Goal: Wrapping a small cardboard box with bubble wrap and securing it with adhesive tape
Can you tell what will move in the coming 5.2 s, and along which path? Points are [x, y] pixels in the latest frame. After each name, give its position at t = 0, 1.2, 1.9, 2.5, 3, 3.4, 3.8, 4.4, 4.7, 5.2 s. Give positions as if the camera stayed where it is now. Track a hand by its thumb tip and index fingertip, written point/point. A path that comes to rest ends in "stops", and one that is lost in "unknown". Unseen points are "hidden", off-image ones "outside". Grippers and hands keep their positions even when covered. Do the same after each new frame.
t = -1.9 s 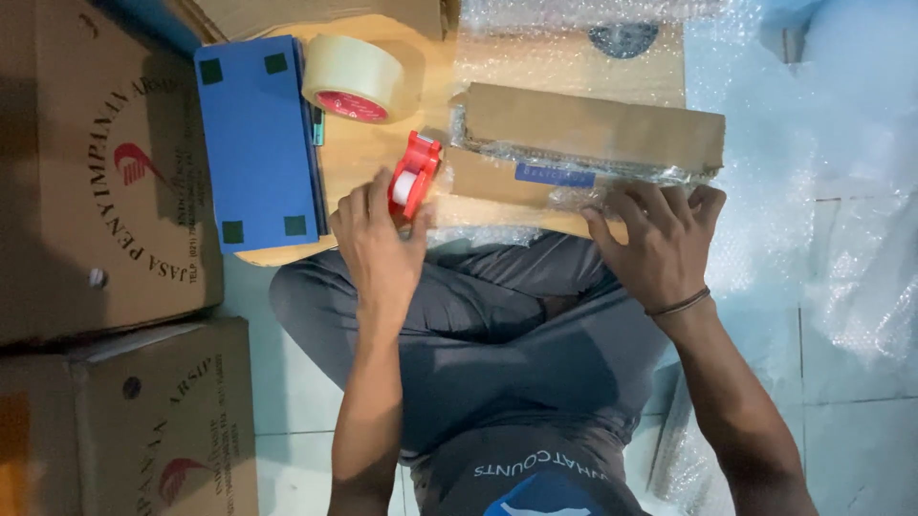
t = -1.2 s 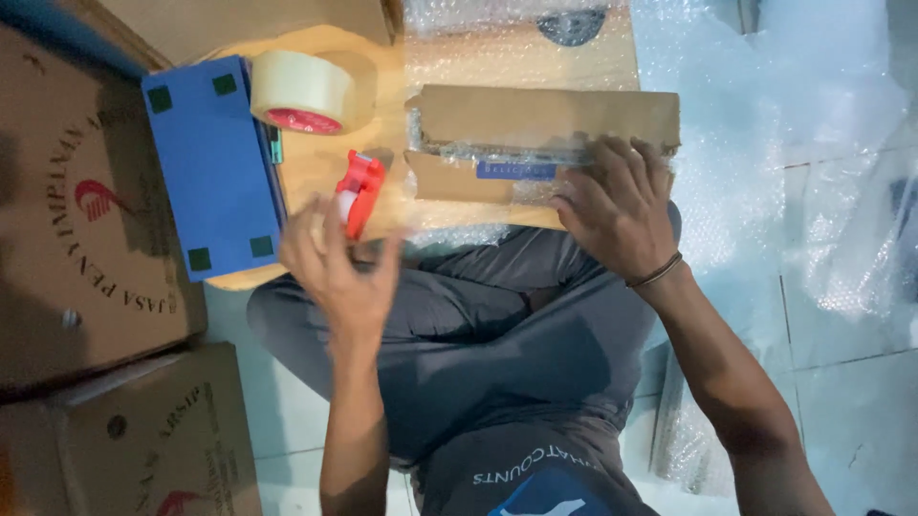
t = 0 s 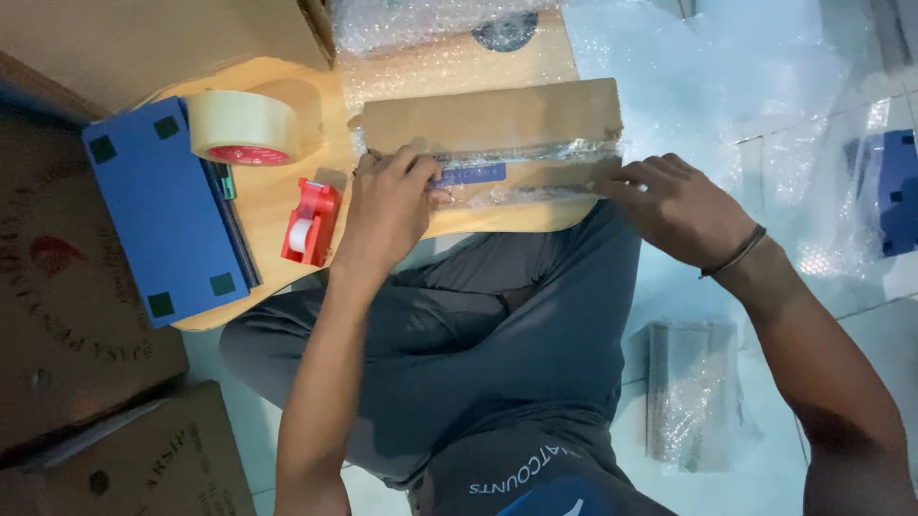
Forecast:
red tape dispenser: [310, 222] [310, 222] [329, 243] [400, 278] [418, 291] [421, 301] [430, 334] [285, 219] [297, 210] [297, 210]
left hand: [438, 192]/[435, 175] [439, 184]/[426, 179] [348, 257]/[307, 235] [400, 300]/[379, 266] [412, 322]/[391, 278] [413, 321]/[390, 287] [430, 350]/[399, 307] [310, 239]/[258, 219] [399, 275]/[351, 246] [490, 279]/[489, 271]
right hand: [626, 196]/[598, 185] [491, 202]/[476, 186] [479, 211]/[468, 196] [449, 281]/[445, 262] [475, 275]/[483, 273] [482, 281]/[487, 280] [478, 274]/[494, 280] [514, 260]/[502, 258] [511, 278]/[503, 269] [501, 299]/[492, 280]

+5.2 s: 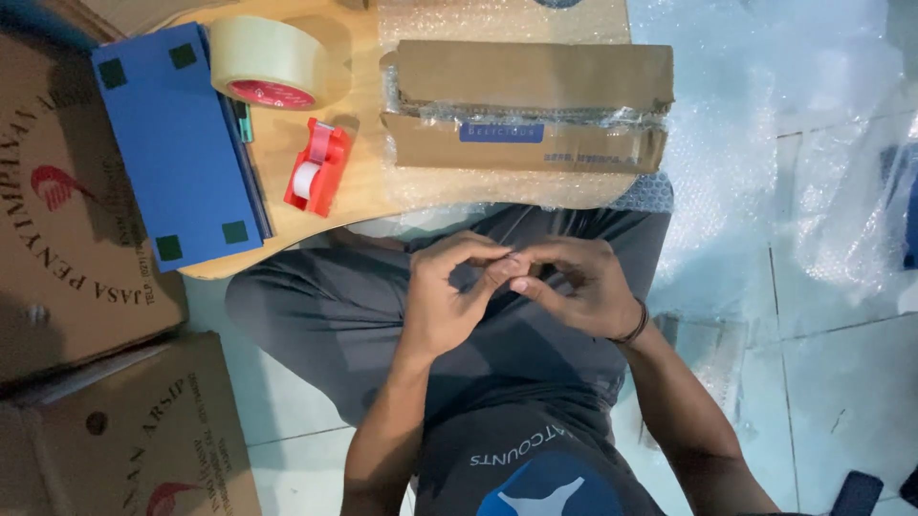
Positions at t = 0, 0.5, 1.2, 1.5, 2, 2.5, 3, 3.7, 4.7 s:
bubble wrap sheet: [509, 36] [509, 36] [509, 36] [509, 36] [505, 35] [494, 36] [494, 39] [492, 31] [490, 41]
left hand: [515, 258]/[515, 249] [493, 264]/[486, 238] [476, 251]/[476, 261] [498, 255]/[477, 237] [469, 176]/[464, 176] [456, 152]/[459, 154] [469, 146]/[457, 132] [460, 137]/[431, 123] [522, 168]/[521, 165]
right hand: [521, 280]/[515, 260] [528, 273]/[559, 224] [534, 244]/[580, 180] [538, 202]/[554, 113] [553, 161]/[554, 114] [526, 151]/[550, 114] [507, 143]/[543, 112] [484, 138]/[536, 93] [542, 173]/[554, 130]

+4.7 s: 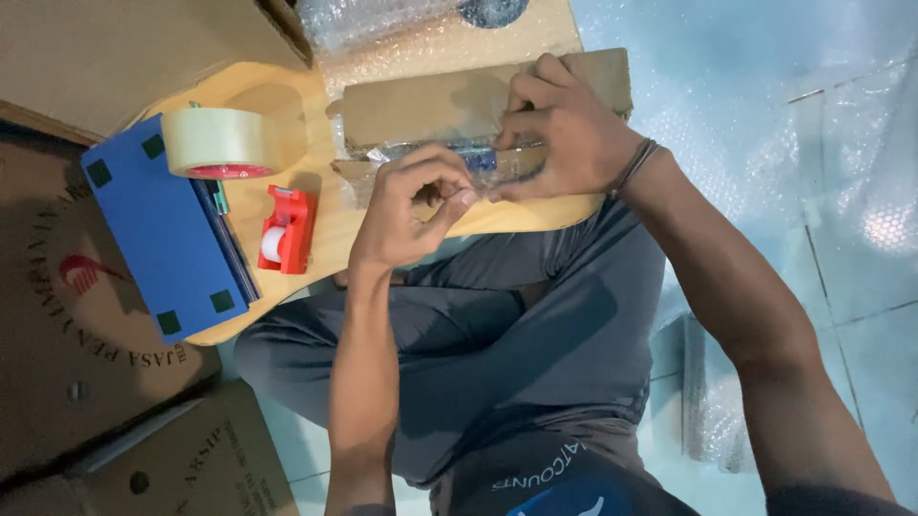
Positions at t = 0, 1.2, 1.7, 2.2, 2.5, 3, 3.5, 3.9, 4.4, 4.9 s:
small flat cardboard box: [485, 128] [485, 124] [483, 124] [483, 122] [480, 119] [484, 119] [499, 152] [522, 223] [493, 132] [507, 132]
bubble wrap sheet: [452, 57] [449, 56] [448, 55] [441, 50] [440, 44] [445, 44] [456, 63] [454, 127] [474, 89] [493, 101]
left hand: [471, 198]/[468, 196] [470, 171]/[483, 160] [434, 205]/[431, 199] [411, 217]/[414, 208] [431, 163]/[420, 161] [458, 214]/[430, 157] [433, 257]/[453, 170] [423, 259]/[448, 232] [394, 136]/[420, 85] [418, 120]/[394, 28]
right hand: [504, 191]/[507, 147] [495, 183]/[510, 141] [496, 180]/[511, 141] [495, 172]/[505, 132] [495, 177]/[499, 123] [516, 206]/[515, 87] [538, 218]/[528, 118] [565, 271]/[548, 187] [541, 66]/[557, 31] [532, 61]/outside

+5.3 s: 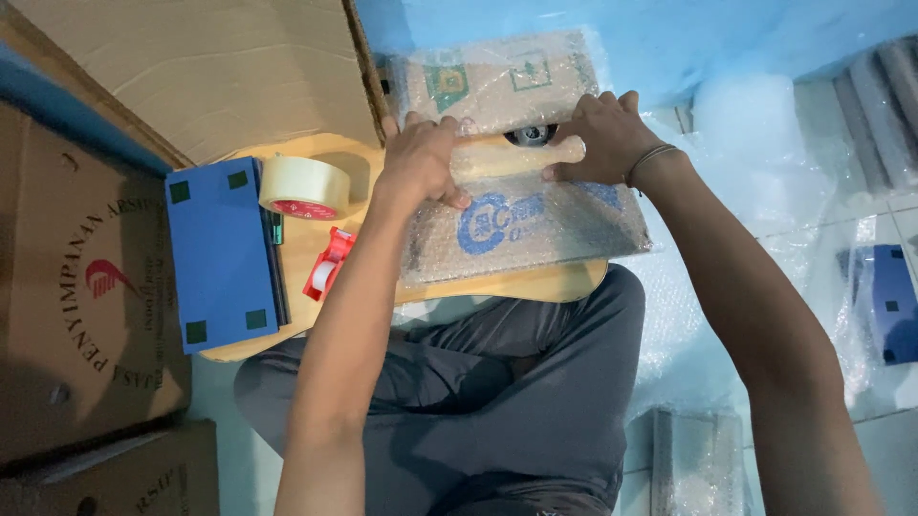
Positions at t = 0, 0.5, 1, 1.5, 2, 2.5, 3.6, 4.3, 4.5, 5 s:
red tape dispenser: [327, 265] [327, 265] [327, 265] [327, 265] [327, 265] [327, 265] [327, 265] [445, 347] stops
bubble wrap sheet: [516, 204] [514, 209] [513, 218] [507, 217] [513, 215] [507, 214] [509, 222] stops
left hand: [461, 209]/[452, 140] [460, 195]/[455, 186] [448, 200]/[459, 196] [476, 230]/[451, 209] [490, 249]/[509, 223] [489, 251]/[520, 209] [381, 278]/[347, 241] [426, 383]/[420, 337] [431, 380]/[430, 334] [418, 369]/[430, 326]
right hand: [548, 177]/[554, 136] [554, 183]/[565, 166] [517, 253]/[522, 186] [525, 240]/[525, 186] [523, 238]/[523, 184] [529, 241]/[522, 180] [548, 223]/[556, 202] [484, 359]/[470, 320] [466, 353]/[463, 337] [462, 354]/[473, 348]

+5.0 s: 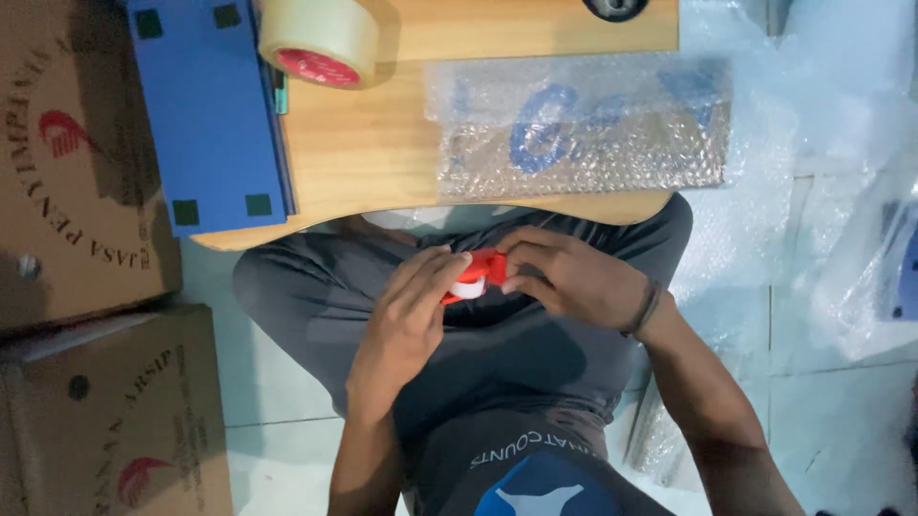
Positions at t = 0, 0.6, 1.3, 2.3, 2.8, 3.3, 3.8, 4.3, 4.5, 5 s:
red tape dispenser: [475, 274] [493, 286] [514, 304] [518, 306] [523, 316] [427, 226] [399, 157] [421, 155] stops
left hand: [445, 291]/[475, 249] [452, 287]/[493, 268] [476, 304]/[502, 287] [491, 307]/[496, 280] [504, 323]/[505, 292] [419, 256]/[386, 218] [407, 180]/[357, 152] [584, 332]/[580, 287] [598, 333]/[604, 319] [609, 340]/[607, 332]
right hand: [502, 286]/[512, 280] [552, 292]/[557, 304] [568, 320]/[587, 326] [566, 317]/[588, 332] [565, 332]/[603, 344] [622, 343]/[626, 343] [626, 364]/[627, 344] [604, 366]/[607, 350] [592, 370]/[601, 353] [586, 375]/[598, 358]

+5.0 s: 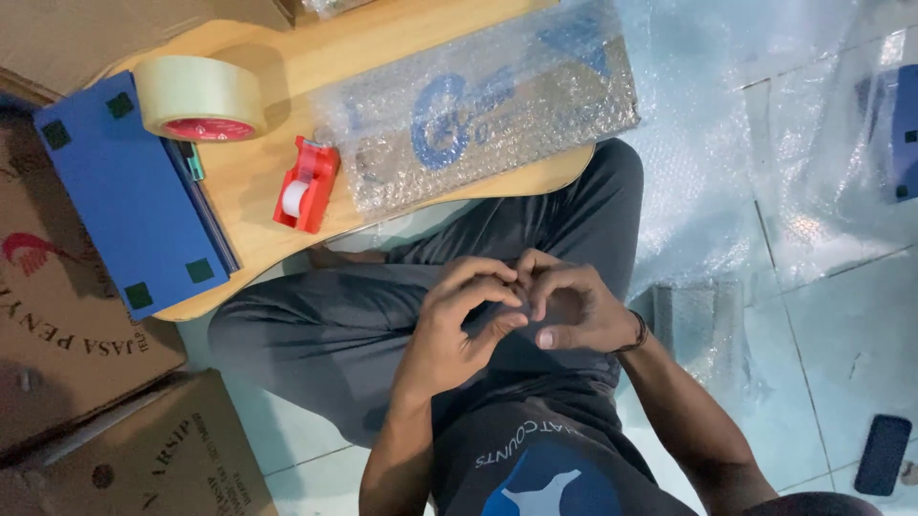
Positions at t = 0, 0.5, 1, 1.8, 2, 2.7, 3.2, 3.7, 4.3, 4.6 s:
left hand: [524, 306]/[525, 299] [524, 283]/[520, 293] [555, 220]/[536, 219] [567, 79]/[547, 75] [562, 75]/[552, 69] [577, 49]/[560, 50] [591, 39]/[570, 50] [589, 53]/[562, 54] [567, 78]/[548, 67] [566, 81]/[547, 68]
right hand: [531, 344]/[540, 323] [542, 303]/[547, 297] [575, 180]/[603, 141] [583, 107]/[579, 80] [580, 101]/[584, 100] [578, 112]/[593, 127] [594, 102]/[602, 110] [599, 87]/[596, 110] [587, 103]/[591, 105] [582, 116]/[586, 117]

